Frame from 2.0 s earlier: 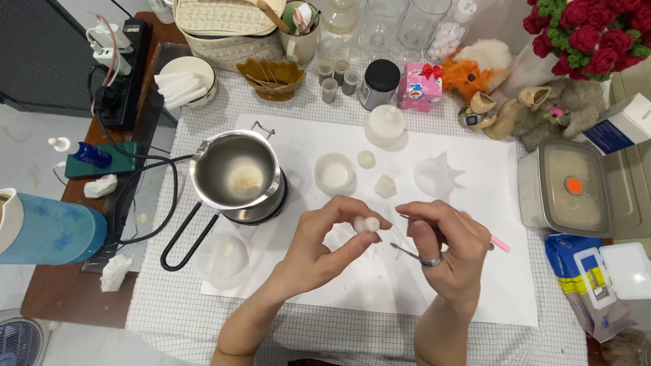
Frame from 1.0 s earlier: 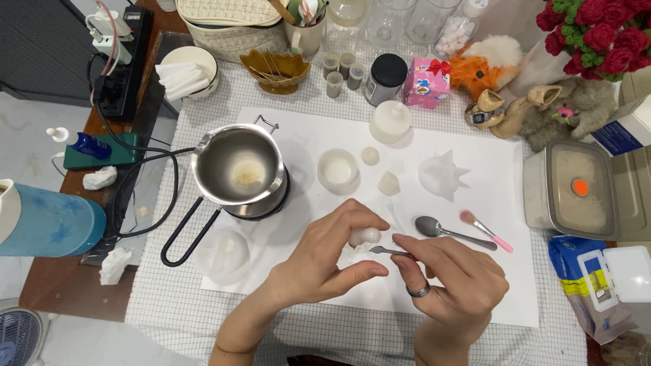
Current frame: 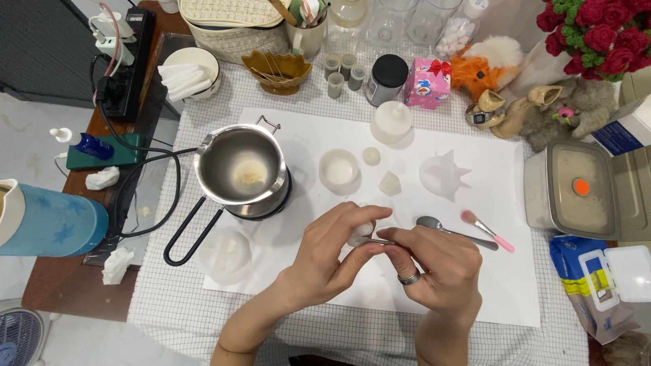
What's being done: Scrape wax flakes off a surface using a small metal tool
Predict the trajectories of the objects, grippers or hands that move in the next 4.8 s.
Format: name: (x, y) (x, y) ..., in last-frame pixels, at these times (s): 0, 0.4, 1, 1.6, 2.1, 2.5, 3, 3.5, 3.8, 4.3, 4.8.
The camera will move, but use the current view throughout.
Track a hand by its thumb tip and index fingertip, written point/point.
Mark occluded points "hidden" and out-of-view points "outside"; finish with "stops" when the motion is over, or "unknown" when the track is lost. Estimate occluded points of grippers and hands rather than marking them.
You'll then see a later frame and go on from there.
small white wax figure: (361, 234) (354, 238) (350, 244) (348, 247) (348, 246) (349, 240) (350, 246) (359, 231) (352, 238) (338, 246) (336, 243)
small metal scraping tool: (382, 242) (376, 243) (377, 244) (378, 243) (377, 241) (383, 237) (380, 246) (382, 238) (379, 239) (366, 240) (363, 235)
left hand: (381, 242)/(384, 214) (382, 244)/(369, 232) (377, 247)/(361, 241) (373, 244)/(357, 242) (373, 243)/(359, 239) (378, 239)/(365, 235) (380, 269)/(361, 249) (381, 242)/(379, 218) (376, 237)/(367, 234) (360, 242)/(354, 235) (358, 235)/(353, 228)
right hand: (389, 245)/(385, 236) (389, 244)/(381, 233) (386, 241)/(380, 234) (385, 240)/(381, 236) (383, 234)/(382, 233) (383, 234)/(385, 232) (397, 253)/(390, 249) (392, 238)/(388, 235) (377, 240)/(376, 235) (363, 244)/(358, 242) (359, 240)/(361, 242)

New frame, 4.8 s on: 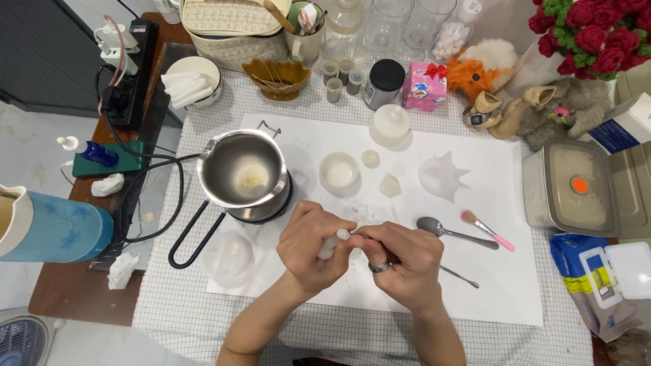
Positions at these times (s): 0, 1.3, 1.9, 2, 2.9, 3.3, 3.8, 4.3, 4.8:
small white wax figure: (334, 242) (331, 238) (352, 213) (357, 219) (355, 238) (346, 245) (343, 251) (344, 242) (342, 235)
small metal scraping tool: (360, 234) (408, 228) (393, 228) (387, 231) (384, 244) (377, 246) (377, 246) (380, 240) (364, 234)
left hand: (355, 233)/(350, 227) (369, 223)/(361, 232) (352, 219)/(365, 194) (352, 229)/(375, 199) (378, 239)/(367, 230) (369, 246)/(357, 234) (366, 245)/(352, 237) (368, 236)/(358, 232) (362, 239)/(357, 230)
right hand: (357, 238)/(359, 241) (418, 231)/(409, 217) (404, 228)/(397, 217) (398, 231)/(392, 218) (400, 232)/(379, 226) (400, 236)/(374, 227) (387, 236)/(368, 230) (387, 225)/(374, 223) (395, 248)/(363, 218)

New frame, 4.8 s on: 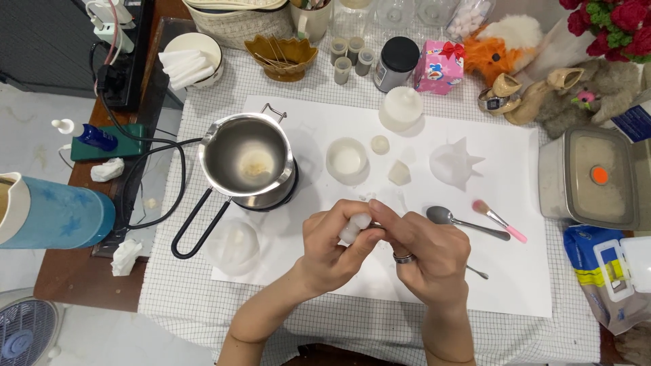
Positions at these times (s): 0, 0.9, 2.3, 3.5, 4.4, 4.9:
small white wax figure: (355, 227) (362, 225) (371, 222) (362, 212) (385, 239) (377, 251)
small metal scraping tool: (377, 225) (381, 224) (391, 233) (442, 194) (403, 253) (392, 261)
left hand: (377, 231)/(371, 221) (374, 229)/(377, 222) (370, 225)/(384, 212) (368, 225)/(370, 220) (390, 256)/(394, 237) (384, 272)/(384, 242)
right hand: (410, 240)/(378, 209) (384, 231)/(371, 211) (401, 239)/(392, 198) (456, 202)/(443, 175) (410, 255)/(399, 219) (400, 257)/(389, 240)

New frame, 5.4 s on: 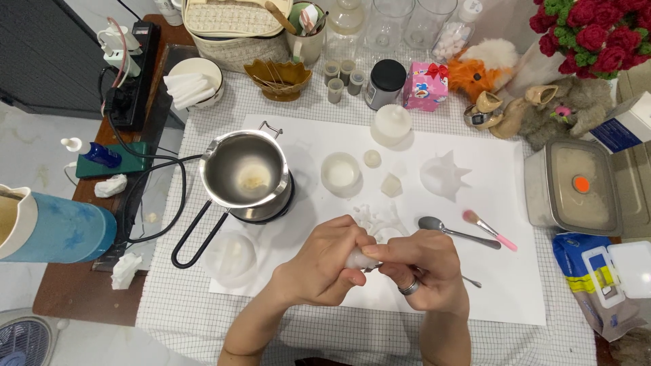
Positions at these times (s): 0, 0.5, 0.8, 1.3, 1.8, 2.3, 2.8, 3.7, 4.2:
small white wax figure: (361, 259) (357, 266) (357, 267) (371, 242) (362, 244) (360, 248) (361, 248) (362, 245) (348, 218)
small metal scraping tool: (373, 267) (377, 261) (379, 257) (382, 251) (381, 247) hidden hidden (380, 248) (415, 225)
left hand: (356, 279)/(371, 254) (345, 269)/(355, 277) (350, 240)/(357, 279) (385, 272)/(370, 221) (370, 257)/(364, 230) (352, 259)/(362, 251) (353, 233)/(348, 265) (356, 223)/(369, 260) (338, 209)/(353, 227)
right hand: (385, 264)/(370, 254) (398, 275)/(365, 261) (391, 269)/(359, 260) (397, 252)/(378, 234) (386, 248)/(368, 236) (389, 248)/(366, 239) (396, 257)/(365, 236) (387, 247)/(369, 234) (424, 233)/(413, 210)

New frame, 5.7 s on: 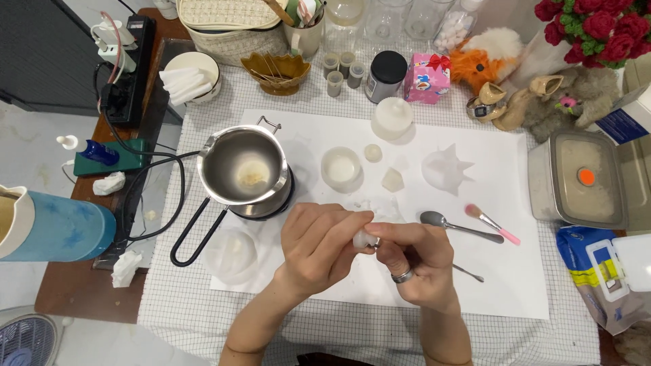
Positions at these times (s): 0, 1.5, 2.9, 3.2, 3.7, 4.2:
small white wax figure: (364, 239) (353, 221) (365, 238) (371, 234) (376, 241) (370, 262)
small metal scraping tool: (376, 244) (420, 223) (394, 235) (404, 227) (385, 252) (378, 268)
left hand: (365, 243)/(367, 214) (353, 236)/(369, 212) (367, 251)/(382, 234) (374, 246)/(391, 230) (377, 253)/(384, 233) (373, 277)/(377, 245)
right hand: (381, 246)/(372, 232) (427, 229)/(417, 199) (426, 272)/(386, 213) (413, 230)/(404, 193) (399, 251)/(382, 226) (399, 263)/(367, 250)

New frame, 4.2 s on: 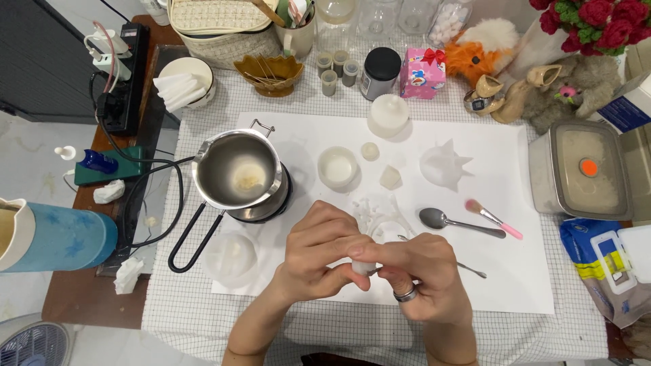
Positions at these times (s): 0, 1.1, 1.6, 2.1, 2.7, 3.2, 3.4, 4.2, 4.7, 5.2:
small white wax figure: (363, 265) (356, 258) (354, 259) (354, 274) (350, 260) (356, 226) (355, 222) (362, 243) (368, 247) (371, 252)
small metal scraping tool: (373, 270) (373, 263) (364, 264) (366, 278) (385, 258) (401, 242) (406, 233) (372, 256) (372, 261) (374, 265)
left hand: (365, 282)/(371, 247) (366, 275)/(361, 244) (350, 274)/(353, 259) (352, 294)/(353, 269) (356, 271)/(360, 254) (357, 238)/(374, 229) (354, 230)/(376, 223) (355, 233)/(370, 248) (359, 236)/(365, 252) (362, 249)/(369, 256)
right hand: (395, 265)/(361, 253) (396, 260)/(362, 244) (382, 259)/(350, 248) (371, 266)/(348, 264) (384, 279)/(346, 247) (421, 245)/(397, 223) (433, 255)/(401, 213) (380, 254)/(362, 222) (383, 257)/(360, 231) (383, 251)/(362, 243)

